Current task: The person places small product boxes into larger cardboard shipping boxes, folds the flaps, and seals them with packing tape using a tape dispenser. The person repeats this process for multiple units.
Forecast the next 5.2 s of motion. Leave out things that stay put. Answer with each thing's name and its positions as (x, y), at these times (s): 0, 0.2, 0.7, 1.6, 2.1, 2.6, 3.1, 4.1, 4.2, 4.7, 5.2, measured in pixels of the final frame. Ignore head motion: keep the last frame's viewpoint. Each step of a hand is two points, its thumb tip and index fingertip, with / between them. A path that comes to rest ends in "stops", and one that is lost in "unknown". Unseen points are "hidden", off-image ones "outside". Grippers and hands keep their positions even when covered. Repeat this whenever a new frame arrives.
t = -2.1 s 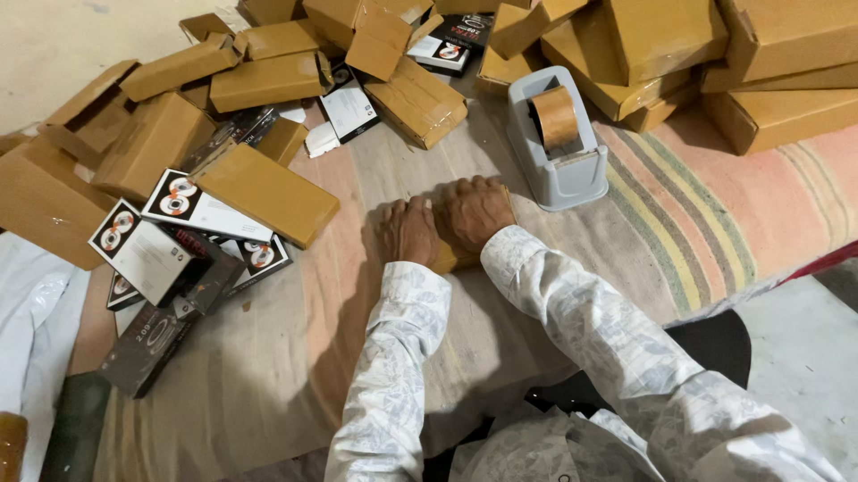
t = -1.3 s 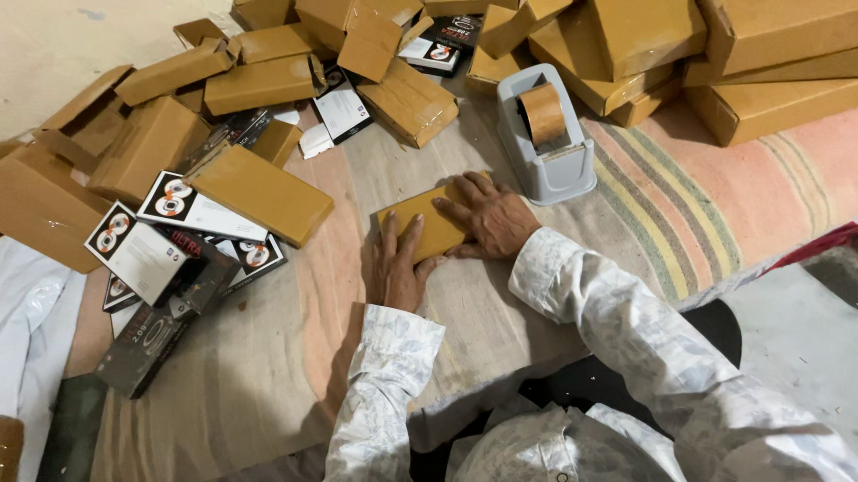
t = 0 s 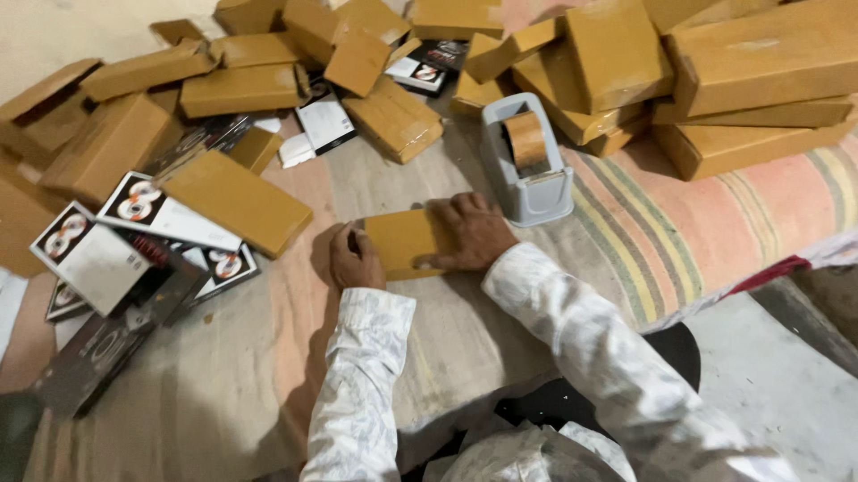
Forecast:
brown cardboard shipping box: (409, 242) (423, 238) (540, 77) (702, 7) hidden hidden hidden hidden hidden hidden hidden
brown cardboard shipping box: (237, 201) (237, 201) (237, 201) (237, 201) (237, 201) (398, 218) (436, 205) (400, 243) (395, 246) (371, 256) (377, 266)
black and white smartwatch box: (166, 214) (166, 214) (166, 214) (166, 214) (166, 214) (166, 214) (166, 214) (205, 215) (214, 217) (293, 208) (504, 215)
left hand: (363, 232)/(355, 221) (361, 224)/(364, 226) (336, 228)/(363, 231) (362, 228)/(381, 240) (291, 247)/(245, 262) (407, 251)/(419, 261) (426, 240)/(425, 173) (284, 236)/(287, 200) (277, 242)/(280, 203) (326, 213)/(322, 197) (434, 192)/(422, 172)
right hand: (430, 272)/(436, 205) (450, 286)/(463, 205) (560, 161)/(608, 87) (564, 169)/(601, 131) (422, 295)/(417, 268) (444, 258)/(451, 226) (476, 251)/(468, 220) (418, 311)/(419, 241) (424, 311)/(414, 250) (435, 286)/(429, 212) (512, 245)/(513, 241)

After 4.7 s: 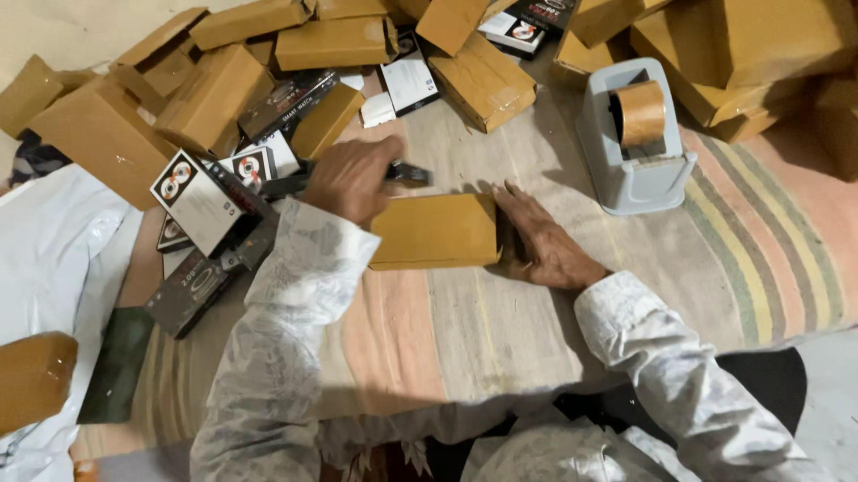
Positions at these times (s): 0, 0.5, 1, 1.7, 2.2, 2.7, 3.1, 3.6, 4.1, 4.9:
brown cardboard shipping box: (432, 230) (437, 242) (418, 251) (482, 259) (476, 258) (484, 269) (482, 273) (473, 274) (460, 299) (481, 264)
black and white smartwatch box: (362, 177) (592, 204) (598, 177) (548, 192) (548, 192) (530, 193) (518, 192) (599, 154) (580, 225) (476, 258)
left hand: (391, 183)/(388, 166) (505, 169)/(494, 146) (475, 210)/(458, 201) (471, 206)/(477, 177) (465, 208)/(486, 217) (447, 223)/(476, 227) (443, 229)/(477, 228) (437, 229)/(475, 229) (426, 222)/(457, 223) (380, 217)/(444, 210)
right hand: (495, 268)/(497, 190) (586, 234)/(586, 229) (582, 213)/(575, 215) (525, 222)/(506, 237) (501, 265)/(510, 216) (566, 229)/(585, 218) (549, 182)/(550, 196) (644, 189)/(640, 192) (632, 253)/(633, 240) (522, 273)/(527, 237)

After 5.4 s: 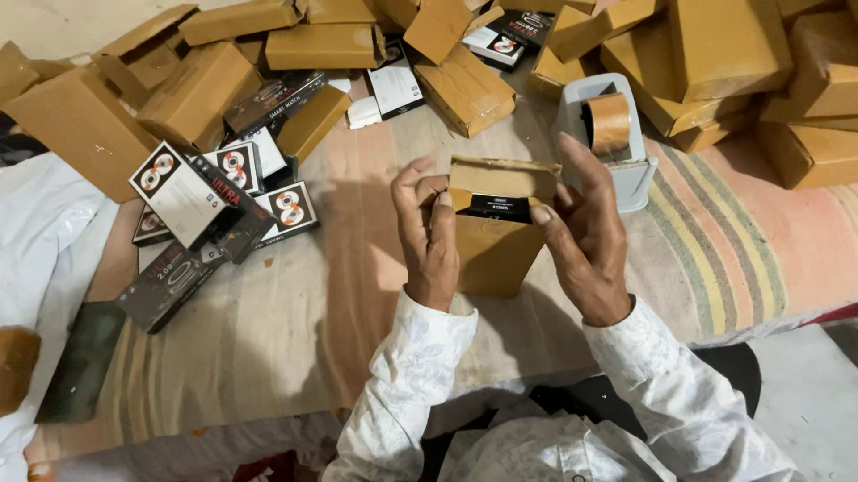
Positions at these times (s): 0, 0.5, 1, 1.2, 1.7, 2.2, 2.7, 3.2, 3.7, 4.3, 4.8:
brown cardboard shipping box: (496, 234) (487, 240) (479, 236) (485, 235) (487, 239) (489, 240) (485, 239) (473, 217) (507, 198) (487, 220) (486, 223)
left hand: (438, 198)/(430, 164) (444, 213)/(473, 185) (442, 202)/(455, 195) (480, 234)/(465, 200) (458, 209)/(457, 188) (453, 211)/(445, 203) (445, 213)/(450, 191) (539, 260)/(448, 194) (541, 203)/(526, 144) (556, 238)/(544, 192) (553, 233)/(550, 192)
right hand: (541, 209)/(555, 159) (536, 202)/(520, 182) (518, 222)/(501, 201) (525, 220)/(507, 197) (545, 190)/(524, 200) (553, 194)/(531, 205) (524, 201)/(522, 206) (499, 254)/(518, 177) (531, 278)/(521, 225) (610, 139)/(644, 121) (628, 145)/(651, 126)

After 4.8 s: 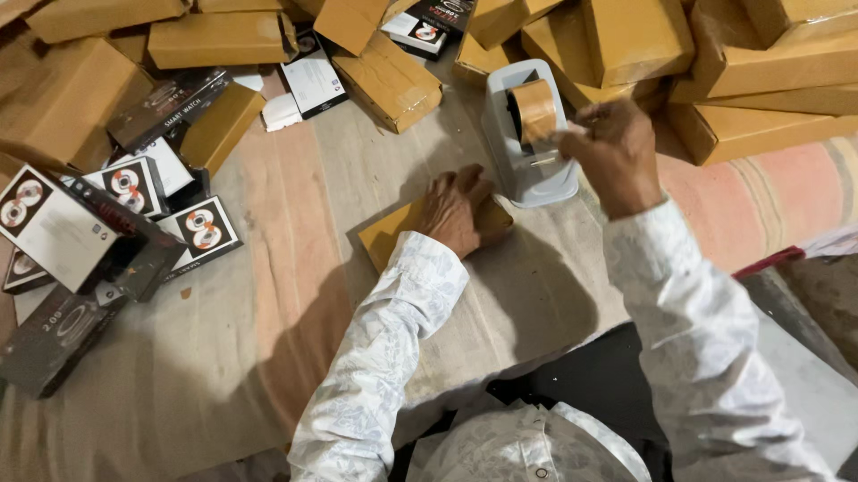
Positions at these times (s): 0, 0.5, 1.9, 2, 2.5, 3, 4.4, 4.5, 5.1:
brown cardboard shipping box: (429, 225) (430, 225) (391, 276) (394, 275) (376, 265) (418, 224) (422, 227) stops
left hand: (498, 229)/(490, 186) (500, 240)/(487, 183) (454, 311)/(420, 200) (455, 314)/(419, 203) (450, 290)/(397, 189) (435, 228)/(375, 158) (390, 221)/(357, 183) (381, 216)/(376, 176) (453, 199)/(398, 200)
right hand: (563, 137)/(582, 115) (552, 181)/(557, 193) (459, 256)/(444, 193) (454, 260)/(448, 197) (452, 266)/(467, 210) (457, 209)/(442, 162) (461, 181)/(462, 162) (464, 179)/(462, 161) (462, 225)/(444, 213)

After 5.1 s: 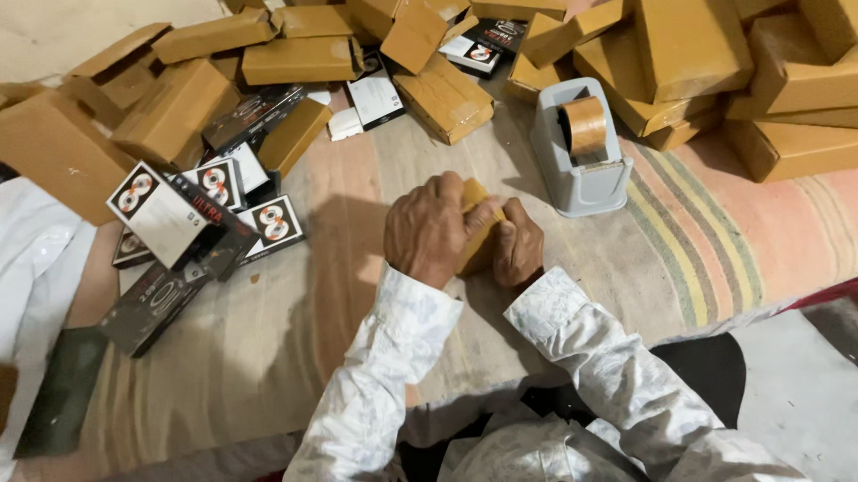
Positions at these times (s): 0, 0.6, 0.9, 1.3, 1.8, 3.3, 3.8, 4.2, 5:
brown cardboard shipping box: (476, 225) (461, 248) (466, 242) (464, 241) (471, 246) (458, 211) (455, 202) (454, 212) (573, 140)
left hand: (502, 199)/(451, 200) (422, 224)/(418, 221) (436, 223)/(430, 221) (463, 221)/(443, 219) (456, 225)/(446, 222) (457, 225)/(427, 193) (456, 244)/(415, 206) (402, 243)/(386, 219) (390, 242)/(390, 230)
right hand: (509, 225)/(492, 217) (476, 212)/(483, 202) (440, 226)/(454, 217) (466, 221)/(486, 211) (478, 223)/(489, 212) (472, 215)/(485, 172) (473, 246)/(504, 182) (485, 252)/(475, 186) (616, 225)/(640, 151)

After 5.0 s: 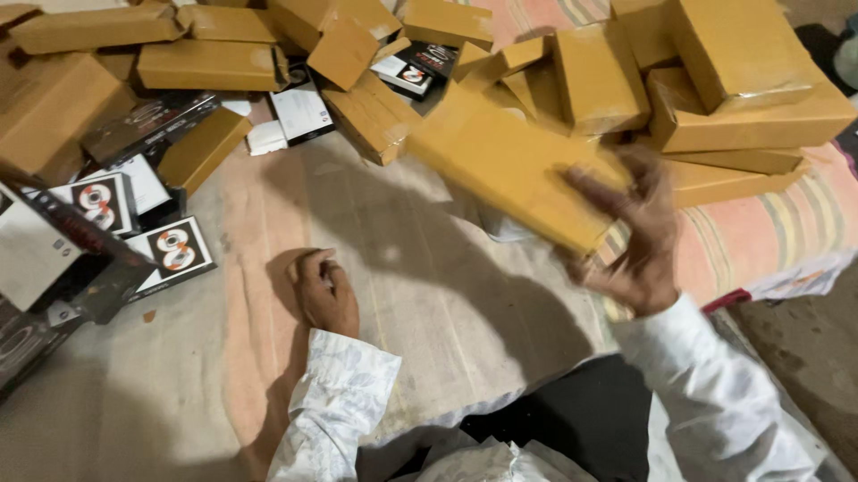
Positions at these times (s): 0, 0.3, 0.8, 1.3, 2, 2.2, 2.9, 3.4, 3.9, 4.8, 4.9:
brown cardboard shipping box: (516, 167) (612, 75) stops
black and white smartwatch box: (168, 254) (168, 254) (168, 254) (165, 277) (418, 274) (415, 274) (415, 273) (419, 266) (418, 272) (583, 289) (596, 264)
open-lidded brown cardboard box: (328, 37) (328, 37) (328, 37) (328, 37) (328, 37) (328, 37) (367, 111) (367, 196) (382, 204) (370, 213) (369, 214)
black and white smartwatch box: (27, 248) (27, 248) (27, 248) (12, 266) (96, 289) stops
black ULTRA smartwatch box: (97, 264) (97, 264) (97, 264) (106, 253) (145, 235) stops
left hand: (331, 266)/(331, 254) (344, 271)/(342, 262) (285, 260)/(274, 229) (256, 265)/(258, 221) (362, 200)/(353, 188) (321, 110)/(294, 94) (294, 159)/(310, 154) (355, 238)/(342, 187) (365, 255)/(377, 247) (409, 264)/(377, 257) (419, 254)/(379, 259)
right hand: (560, 250)/(579, 180) (581, 132)/(608, 98) (430, 302)/(425, 280) (438, 304)/(437, 274) (418, 309)/(439, 252) (422, 306)/(441, 251) (428, 305)/(449, 252) (431, 318)/(454, 252) (453, 307)/(471, 227) (646, 272)/(637, 271) (689, 262)/(668, 254)

